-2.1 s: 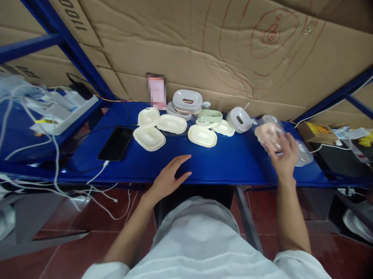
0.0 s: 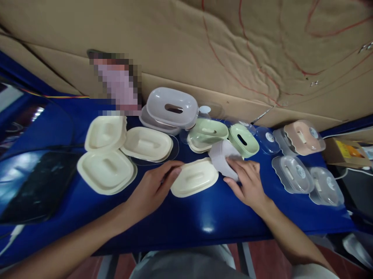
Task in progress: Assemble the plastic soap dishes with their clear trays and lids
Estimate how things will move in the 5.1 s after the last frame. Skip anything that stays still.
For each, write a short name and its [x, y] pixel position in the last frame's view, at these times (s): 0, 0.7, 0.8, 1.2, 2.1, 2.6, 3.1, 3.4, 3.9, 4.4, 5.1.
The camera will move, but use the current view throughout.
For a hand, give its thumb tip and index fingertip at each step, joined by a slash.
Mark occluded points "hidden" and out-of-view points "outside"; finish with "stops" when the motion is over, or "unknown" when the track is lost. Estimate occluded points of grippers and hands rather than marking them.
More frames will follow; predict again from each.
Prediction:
cream soap dish base: [195, 177] [206, 183] [206, 184] [203, 175] [203, 175] [203, 176] [202, 177] [201, 176] [201, 175] [202, 177] [206, 183]
grey slotted soap tray: [225, 158] [206, 176] [205, 178] [202, 173] [202, 174] [202, 175] [202, 175] [202, 174] [201, 173] [202, 175] [206, 181]
clear lid with sticker: hidden hidden hidden hidden [215, 133] [203, 169] [202, 172] [203, 171] [203, 171] [204, 174] [207, 179]
green slotted soap tray: [244, 140] [244, 140] [244, 140] [244, 140] [244, 140] [244, 140] [244, 140] [244, 140] [244, 140] [251, 145] [236, 169]
left hand: [180, 172]/[186, 167] [191, 196]/[201, 181] [190, 195]/[200, 184] [189, 187]/[194, 178] [189, 188]/[193, 179] [186, 189]/[198, 169] [187, 189]/[198, 169] [190, 191]/[198, 170] [192, 192]/[199, 169] [189, 192]/[199, 173] [191, 201]/[199, 178]
right hand: [226, 178]/[227, 159] [207, 197]/[201, 181] [208, 196]/[199, 184] [205, 192]/[196, 180] [222, 136]/[210, 131] [214, 198]/[208, 173] [212, 194]/[200, 183] [212, 193]/[202, 182] [214, 191]/[208, 176] [245, 156]/[252, 134] [232, 189]/[234, 153]

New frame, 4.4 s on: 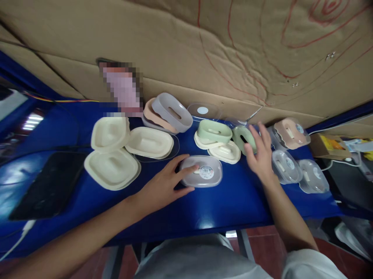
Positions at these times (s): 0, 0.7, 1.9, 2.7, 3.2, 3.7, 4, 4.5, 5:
cream soap dish base: [201, 173] [204, 177] [257, 137] stops
grey slotted soap tray: [201, 170] [205, 175] [258, 135] stops
clear lid with sticker: [203, 170] [206, 174] [259, 134] stops
green slotted soap tray: [244, 140] [231, 162] [231, 162] [202, 166] [200, 165] [198, 165] [199, 167] [200, 170] [225, 163]
cream soap dish base: [225, 152] [225, 152] [225, 152] [210, 163] [200, 171] [199, 167] [200, 170] [202, 173] [226, 165]
clear lid with sticker: [261, 137] [261, 137] [261, 137] [261, 137] [261, 137] [240, 142] [239, 145] [201, 168] [226, 160]
left hand: [189, 186]/[198, 167] [192, 192]/[198, 170] [191, 187]/[202, 176] [189, 184]/[196, 178] [189, 181]/[195, 173] [187, 181]/[193, 174] [189, 182]/[194, 173] [193, 185]/[195, 156] [190, 181]/[197, 163]
right hand: [239, 150]/[244, 130] [229, 179]/[229, 147] [232, 167]/[232, 151] [226, 166]/[220, 150] [213, 181]/[205, 166] [234, 153]/[239, 138] [237, 156]/[242, 143] [209, 189]/[199, 175] [228, 175]/[223, 165]

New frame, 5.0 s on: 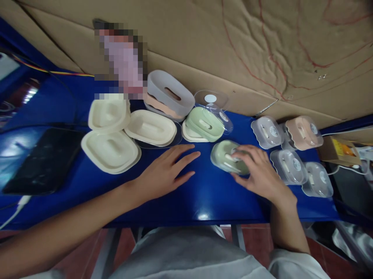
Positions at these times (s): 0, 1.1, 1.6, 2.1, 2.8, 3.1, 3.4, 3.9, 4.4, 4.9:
green slotted soap tray: [231, 157] [245, 142] [245, 142] [245, 142] [245, 142] [245, 142] [245, 142] [245, 142] [245, 142] [232, 137]
cream soap dish base: [230, 160] [245, 144] [245, 144] [245, 144] [245, 144] [245, 144] [245, 144] [245, 144] [245, 144] [231, 139]
clear lid with sticker: [232, 155] [248, 140] [248, 140] [248, 140] [248, 140] [248, 140] [248, 140] [248, 140] [248, 140] [234, 135]
green slotted soap tray: [205, 124] [209, 141] [207, 148] [203, 155] [200, 167] [202, 169] [202, 167] [202, 161] [201, 157] [209, 178]
cream soap dish base: [193, 134] [196, 158] [200, 161] [203, 159] [201, 168] [203, 170] [203, 170] [201, 164] [201, 160] [208, 180]
clear lid with sticker: [221, 120] [221, 120] [221, 120] [221, 120] [207, 135] [210, 140] [203, 155] [203, 159] [203, 156] [212, 177]
left hand: [191, 172]/[200, 155] [194, 174]/[206, 171] [187, 174]/[201, 173] [193, 171]/[200, 167] [192, 179]/[192, 176] [193, 180]/[199, 172] [195, 180]/[206, 163] [192, 175]/[203, 165] [192, 171]/[203, 161] [193, 187]/[210, 178]
right hand: [232, 171]/[227, 159] [215, 160]/[215, 147] [220, 166]/[214, 158] [213, 172]/[208, 167] [211, 146]/[216, 133] [219, 155]/[220, 136] [219, 173]/[216, 158] [210, 184]/[206, 161] [210, 180]/[207, 157] [249, 152]/[250, 142]

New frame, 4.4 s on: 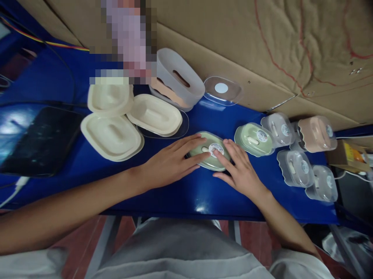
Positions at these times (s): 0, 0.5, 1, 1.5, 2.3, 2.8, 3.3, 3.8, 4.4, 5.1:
green slotted soap tray: [255, 139] [241, 133] [237, 128] stops
cream soap dish base: [253, 141] [240, 134] [238, 131] stops
clear lid with sticker: [258, 137] [244, 131] [239, 125] stops
green slotted soap tray: [209, 151] [213, 174] [235, 174] [253, 129] [261, 130] stops
cream soap dish base: [207, 153] [212, 175] [232, 175] [252, 132] [258, 132] stops
clear lid with sticker: [212, 150] [217, 174] [239, 171] [256, 127] [264, 128] stops
cream soap dish base: [155, 115] [155, 115] [155, 115] [155, 115] [165, 119] [170, 122] [201, 158] [202, 168] [209, 161] [215, 158]
grey slotted soap tray: [180, 77] [180, 77] [180, 77] [180, 77] [180, 77] [180, 77] [180, 74] [222, 156] [210, 157] [216, 155]
clear lid with sticker: [178, 129] [178, 129] [178, 129] [178, 129] [178, 129] [178, 129] [178, 129] [178, 129] [178, 129] [209, 177]
left hand: [197, 165]/[209, 155] [196, 181]/[215, 173] [201, 180]/[214, 163] [195, 159]/[205, 148] [174, 144]/[181, 138] [166, 143]/[180, 137] [193, 173]/[198, 172] [192, 172]/[203, 159] [197, 169]/[202, 158] [195, 156]/[199, 157]
right hand: [214, 174]/[214, 151] [259, 150]/[260, 139] [238, 190]/[236, 166] [240, 147]/[250, 128] [188, 135]/[177, 128] [189, 143]/[176, 132] [188, 101]/[185, 88] [226, 175]/[224, 169] [213, 176]/[205, 168] [212, 185]/[202, 204]

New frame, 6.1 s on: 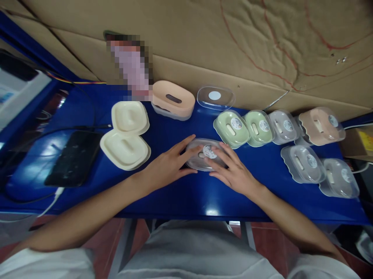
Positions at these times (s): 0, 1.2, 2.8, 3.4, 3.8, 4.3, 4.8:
cream soap dish base: [206, 157] [286, 122] stops
grey slotted soap tray: [206, 155] [288, 120] stops
clear lid with sticker: [207, 153] [292, 117] stops
peach slotted soap tray: [173, 98] [173, 98] [195, 172] [202, 166] [197, 174] [200, 171] [203, 178]
cream soap dish base: [125, 150] [125, 150] [125, 148] [195, 191] [198, 196] [199, 177] [202, 181]
clear lid with sticker: [216, 97] [216, 97] [216, 97] [216, 97] [216, 97] [216, 97] [201, 138]
left hand: [195, 169]/[203, 147] [197, 171]/[206, 163] [152, 186]/[163, 168] [176, 207]/[196, 197] [181, 197]/[190, 188] [187, 191]/[196, 179] [193, 158]/[204, 145]
right hand: [211, 173]/[203, 159] [250, 116]/[255, 95] [201, 202]/[192, 187] [202, 194]/[194, 179] [197, 212]/[191, 191] [208, 195]/[193, 186] [211, 202]/[203, 193]

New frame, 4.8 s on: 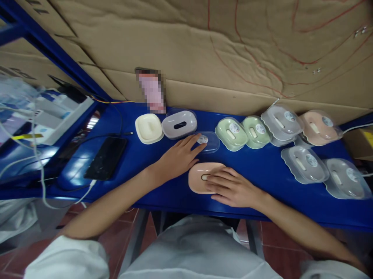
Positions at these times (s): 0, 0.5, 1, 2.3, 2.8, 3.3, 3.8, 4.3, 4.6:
peach slotted soap tray: [207, 177] [208, 173] [208, 168] [212, 157] stops
cream soap dish base: [206, 179] [209, 172] [208, 166] [210, 157] stops
clear lid with sticker: [205, 142] [208, 145] [208, 162] [210, 154] stops
left hand: [197, 157]/[206, 145] [202, 158]/[205, 148] [210, 185]/[211, 170] [208, 177]/[214, 150] [208, 177]/[215, 155] [207, 175]/[216, 155] [204, 176]/[219, 156] [209, 173]/[217, 153] [209, 175]/[213, 147]
right hand: [213, 197]/[206, 188] [216, 186]/[213, 163] [220, 180]/[211, 164] [224, 170]/[217, 153] [225, 170]/[217, 156] [224, 171]/[218, 157] [224, 175]/[217, 159] [223, 173]/[217, 155] [220, 173]/[216, 152]

